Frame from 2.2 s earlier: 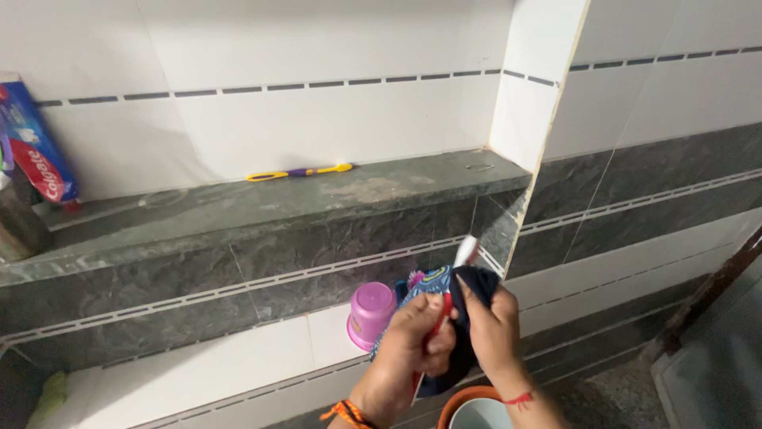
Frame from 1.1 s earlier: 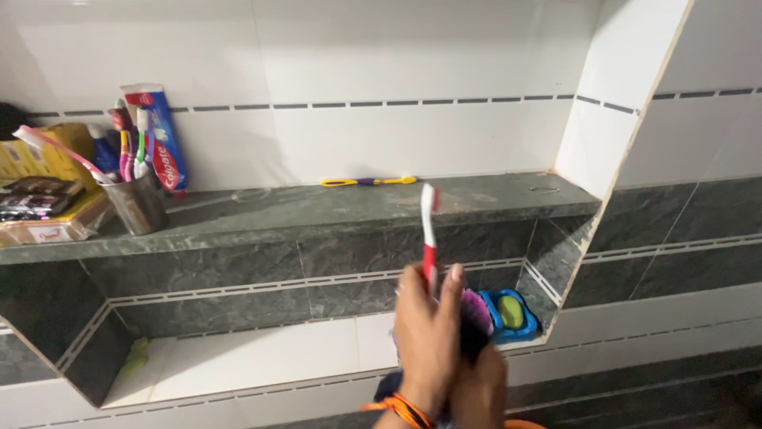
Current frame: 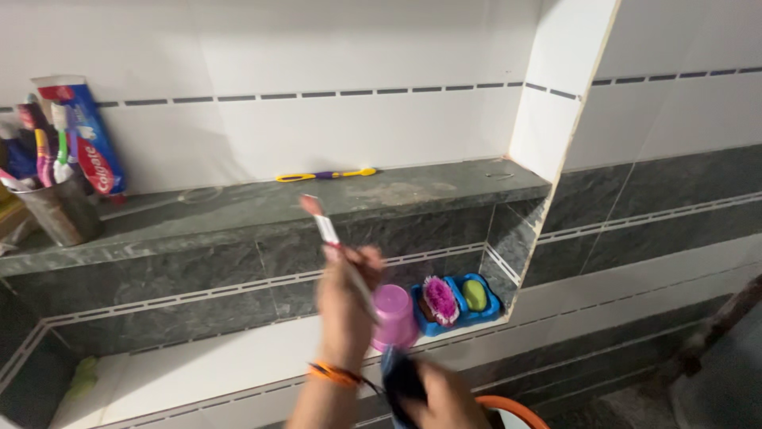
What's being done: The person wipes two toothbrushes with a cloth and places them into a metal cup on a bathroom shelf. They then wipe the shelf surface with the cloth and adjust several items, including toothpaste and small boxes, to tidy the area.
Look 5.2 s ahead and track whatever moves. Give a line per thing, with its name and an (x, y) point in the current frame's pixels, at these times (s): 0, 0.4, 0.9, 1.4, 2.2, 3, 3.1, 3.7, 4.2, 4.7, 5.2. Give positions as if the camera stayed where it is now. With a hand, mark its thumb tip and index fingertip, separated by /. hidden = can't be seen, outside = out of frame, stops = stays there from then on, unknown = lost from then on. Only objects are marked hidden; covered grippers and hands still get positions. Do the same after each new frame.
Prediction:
red and white toothbrush: (342, 256) (402, 277) (334, 248) (384, 253) (252, 263) (389, 307) (398, 315) (426, 288) (442, 286) (436, 267) (439, 255)
blue patterned cloth: (402, 384) (437, 329) (379, 364) (385, 322) (288, 372) (406, 311) (434, 317) (469, 345) (440, 362) (438, 353) (451, 351)
left hand: (328, 251)/(356, 258) (391, 280)/(419, 284) (324, 247)/(351, 255) (377, 261)/(393, 259) (241, 251)/(267, 262) (380, 301)/(392, 310) (390, 308)/(401, 319) (430, 297)/(435, 280) (449, 294)/(446, 286) (442, 274)/(450, 278) (452, 281)/(464, 273)
right hand: (406, 388)/(404, 357) (425, 326)/(444, 286) (382, 365)/(381, 325) (382, 279)/(391, 259) (298, 368)/(300, 334) (412, 280)/(442, 261) (454, 253)/(480, 248) (475, 319)/(500, 298) (439, 336)/(429, 324) (435, 318)/(425, 308) (464, 304)/(442, 307)

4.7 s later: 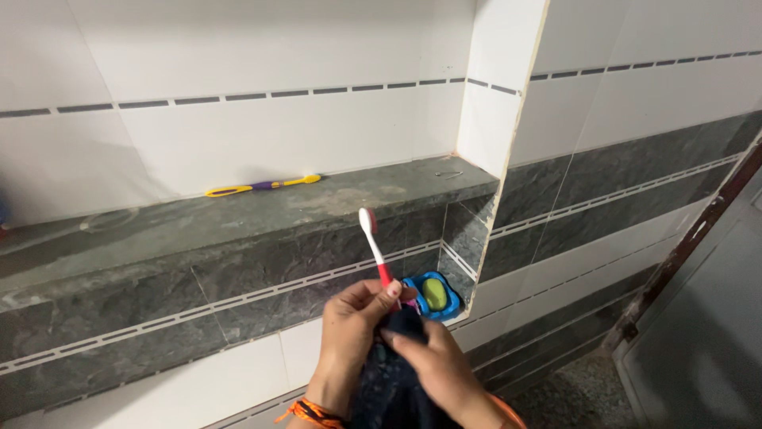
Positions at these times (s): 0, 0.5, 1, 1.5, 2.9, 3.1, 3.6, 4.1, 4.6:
red and white toothbrush: (387, 279) (390, 267) (330, 259) (428, 302) (320, 301) (327, 299) (377, 290) (360, 284) (327, 334)
blue patterned cloth: (395, 372) (409, 369) (417, 381) (441, 356) (423, 355) (446, 348) (419, 345) (437, 348) (369, 355)
left hand: (394, 286)/(402, 290) (404, 294)/(417, 284) (356, 275)/(357, 271) (424, 322)/(424, 301) (354, 315)/(362, 316) (326, 308)/(368, 318) (385, 315)/(400, 298) (353, 309)/(371, 297) (308, 352)/(313, 352)
right hand: (389, 335)/(378, 324) (419, 317)/(397, 321) (416, 372)/(417, 348) (434, 289)/(431, 298) (436, 359)/(439, 313) (444, 330)/(450, 308) (410, 332)/(424, 301) (433, 343)/(436, 323) (323, 328)/(324, 329)

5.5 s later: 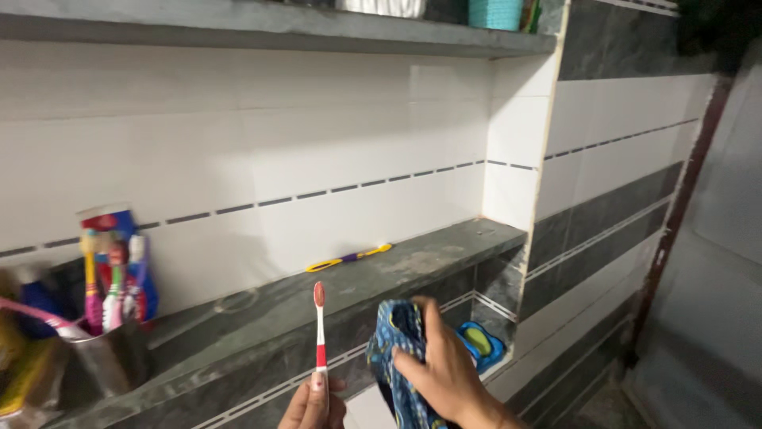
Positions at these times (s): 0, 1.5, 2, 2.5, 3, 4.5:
red and white toothbrush: (321, 357) (418, 217) (282, 231) (33, 255) (69, 280) (115, 317)
blue patterned cloth: (402, 363) (451, 230) stops
left hand: (317, 380)/(341, 387) (429, 219)/(429, 221) (289, 248)/(277, 241) outside (43, 314)/(5, 287) (23, 311)/(6, 290)
right hand: (396, 351)/(409, 307) (436, 213)/(427, 206) (293, 202)/(275, 202) outside (18, 266)/(25, 228) (86, 313)/(75, 284)

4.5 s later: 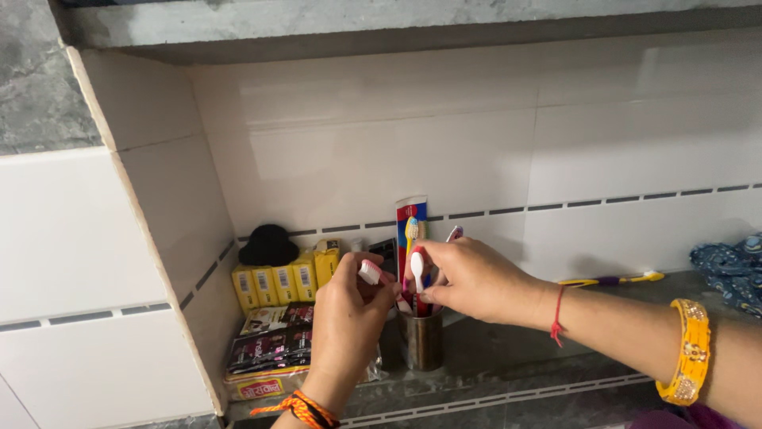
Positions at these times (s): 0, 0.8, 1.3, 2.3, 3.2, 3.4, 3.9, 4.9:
yellow and purple toothbrush: (610, 281) (610, 281) (610, 281) (610, 281) (604, 278) (611, 264) (561, 284) (515, 291)
blue patterned cloth: (731, 272) (731, 272) (731, 272) (731, 272) (732, 310) (731, 311) (654, 314) (594, 341)
left hand: (395, 284)/(380, 264) (384, 273)/(373, 259) (410, 219)/(400, 213) (652, 273)/(651, 267) (642, 279)/(637, 269) (633, 260)/(637, 250) (591, 266)/(591, 259) (546, 268)/(543, 262)
right hand: (427, 295)/(417, 268) (418, 268)/(407, 254) (482, 224)/(469, 199) (676, 295)/(663, 283) (737, 302)/(717, 240) (740, 289)/(712, 236) (643, 282)/(634, 262) (566, 318)/(563, 286)

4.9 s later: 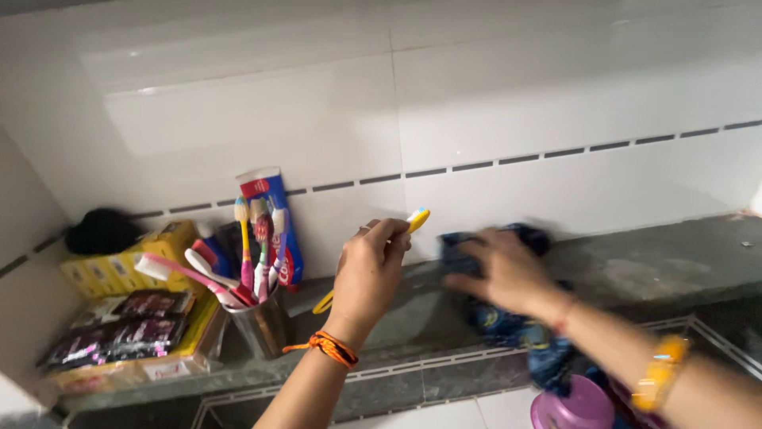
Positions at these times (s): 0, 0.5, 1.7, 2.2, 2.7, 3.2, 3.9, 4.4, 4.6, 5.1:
yellow and purple toothbrush: (371, 262) (420, 261) (622, 355) (659, 370) (685, 379) (761, 417) outside outside outside outside
blue patterned cloth: (506, 298) (433, 343) outside outside outside outside outside outside outside outside
left hand: (403, 237)/(405, 229) (424, 235)/(424, 229) (667, 321)/(686, 315) (718, 337)/(726, 333) outside outside outside outside outside outside
right hand: (448, 284)/(459, 247) (428, 383)/(390, 341) outside outside outside outside outside outside outside outside

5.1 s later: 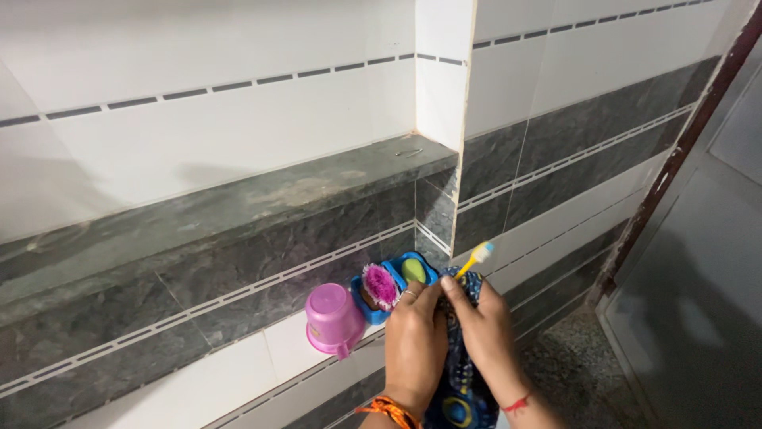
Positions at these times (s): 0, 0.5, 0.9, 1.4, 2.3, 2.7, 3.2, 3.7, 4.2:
yellow and purple toothbrush: (444, 292) (441, 294) (459, 287) (464, 296) (455, 304) (439, 294) (440, 303) (466, 297) (468, 297)
blue patterned cloth: (462, 352) (472, 348) (469, 354) (477, 351) (498, 321) (468, 374) (468, 372) (477, 360) (484, 359)
left hand: (442, 301)/(443, 282) (441, 299)/(437, 287) (446, 311)/(455, 286) (450, 294)/(451, 306) (452, 305)/(447, 312) (422, 303)/(434, 304) (428, 309)/(435, 306) (454, 311)/(448, 308) (478, 314)/(454, 302)
right hand: (449, 282)/(450, 286) (461, 281)/(462, 288) (463, 272)/(455, 285) (475, 278)/(468, 292) (495, 264)/(497, 253) (463, 325)/(459, 312) (469, 320)/(467, 307) (474, 285)/(464, 296) (489, 289)/(473, 288)

